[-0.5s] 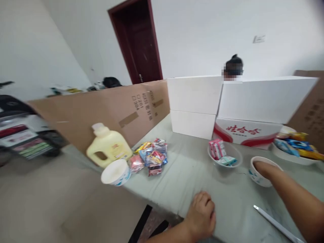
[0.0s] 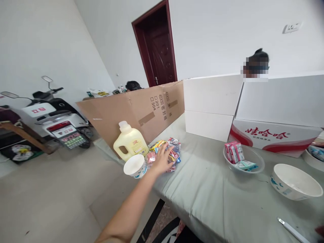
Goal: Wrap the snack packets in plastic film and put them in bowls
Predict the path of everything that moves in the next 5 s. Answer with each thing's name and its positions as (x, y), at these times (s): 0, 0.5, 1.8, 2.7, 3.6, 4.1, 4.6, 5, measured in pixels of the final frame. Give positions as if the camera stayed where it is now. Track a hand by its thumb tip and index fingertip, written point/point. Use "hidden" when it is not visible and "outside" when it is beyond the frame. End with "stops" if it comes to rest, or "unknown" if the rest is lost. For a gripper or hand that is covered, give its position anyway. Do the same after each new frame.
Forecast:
clear plastic film: (171, 157) (198, 160) (236, 214) (237, 210) (236, 213) (222, 202) (230, 212) (232, 217)
yellow and red snack packets: (171, 157) (200, 160) (236, 215) (231, 208) (229, 220) (228, 219) (234, 159) (233, 159)
left hand: (173, 163)/(175, 150) (198, 157)/(197, 159) (228, 215)/(238, 206) (216, 207)/(221, 208) (213, 209)/(217, 210) (220, 229)/(216, 197) (219, 229)/(217, 200) (220, 230)/(220, 200)

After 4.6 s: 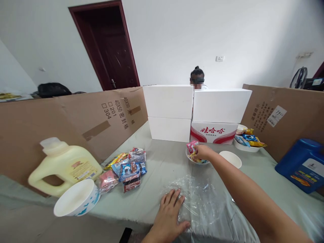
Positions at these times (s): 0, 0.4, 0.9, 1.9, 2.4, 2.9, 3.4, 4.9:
clear plastic film: (195, 206) (197, 210) (198, 207) (195, 208) (195, 196) (194, 195) (195, 195) (195, 201)
left hand: (188, 228)/(185, 199) (189, 228)/(187, 199) (186, 196)/(187, 199) (167, 228)/(172, 231) (176, 189)/(178, 179) (171, 182)/(173, 174) (189, 197)/(193, 190) (169, 193)/(171, 192)
right hand: (193, 154)/(195, 150) (192, 173)/(190, 169) (200, 201)/(198, 186) outside (218, 198)/(218, 187) (220, 199)/(215, 185) (220, 199)/(213, 187) (223, 206)/(220, 206)

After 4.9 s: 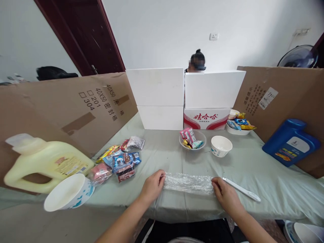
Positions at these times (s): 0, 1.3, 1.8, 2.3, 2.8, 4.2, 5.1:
clear plastic film: (188, 183) (195, 194) (199, 194) (194, 184) (195, 186) (198, 187) (198, 196)
left hand: (163, 178)/(166, 177) (190, 191)/(189, 180) (190, 193)/(194, 192) (196, 198)/(198, 195) (198, 202)/(200, 198) (192, 180)/(192, 173) (177, 181)/(180, 179)
right hand: (214, 184)/(212, 184) (225, 220)/(214, 214) (203, 188)/(197, 188) (192, 171)/(189, 167) (192, 173)/(188, 167) (202, 182)/(201, 179) (206, 197)/(198, 197)

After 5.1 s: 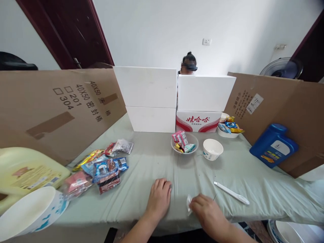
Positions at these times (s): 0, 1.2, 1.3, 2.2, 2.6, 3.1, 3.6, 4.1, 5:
clear plastic film: (123, 146) (124, 147) (130, 144) (186, 187) (186, 188) (188, 188) (186, 184) (188, 184) (188, 199)
dark brown snack packet with white ends: (123, 146) (124, 147) (130, 144) (186, 187) (186, 188) (187, 188) (186, 186) (187, 187) (189, 191)
white utility knife: (231, 193) (231, 193) (231, 193) (213, 188) (238, 195) stops
left hand: (167, 188)/(171, 186) (129, 143)/(120, 141) (134, 143)/(126, 139) (183, 196)/(182, 177) (185, 192)/(184, 186) (155, 186)/(152, 184) (172, 185)/(175, 176) (174, 187)/(180, 174) (174, 206)/(175, 201)

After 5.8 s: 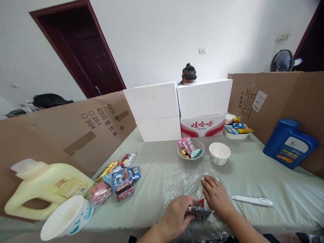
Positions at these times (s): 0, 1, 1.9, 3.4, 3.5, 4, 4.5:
clear plastic film: (192, 196) (191, 190) (190, 190) (197, 201) (198, 201) (192, 202) (194, 191)
dark brown snack packet with white ends: (199, 211) (195, 147) (192, 145) stops
left hand: (192, 217)/(195, 206) (199, 143)/(199, 139) (196, 140)/(199, 139) (182, 239)/(183, 222) outside/(183, 230) (167, 226)/(171, 228) (169, 180)/(169, 173)
right hand: (205, 189)/(200, 181) (204, 188)/(200, 181) (205, 188)/(201, 181) (210, 179)/(209, 179) (211, 182)/(209, 184) outside/(212, 229) (217, 191)/(217, 178)

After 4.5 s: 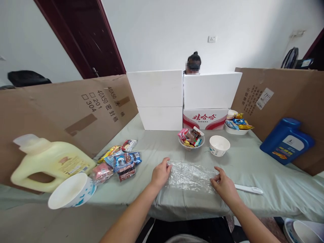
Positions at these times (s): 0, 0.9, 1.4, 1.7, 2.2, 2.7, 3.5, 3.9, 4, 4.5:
clear plastic film: (191, 178) (192, 174) (187, 180) (190, 187) (189, 179) (189, 179) (205, 192) (206, 199) (203, 190) (199, 180)
left hand: (169, 166)/(169, 160) (188, 174)/(190, 166) (165, 203)/(170, 187) (159, 203)/(162, 204) (167, 171)/(168, 171) (168, 169)/(168, 168) (205, 196)/(205, 178) (205, 199)/(209, 184) (200, 194)/(205, 188) (198, 198)/(202, 193)
right hand: (213, 179)/(214, 168) (201, 177)/(199, 168) (213, 208)/(206, 192) (218, 205)/(213, 206) (212, 178)/(211, 178) (210, 175)/(211, 172) (223, 225)/(217, 222) (216, 223)/(207, 223) (213, 205)/(203, 204) (198, 168)/(197, 167)

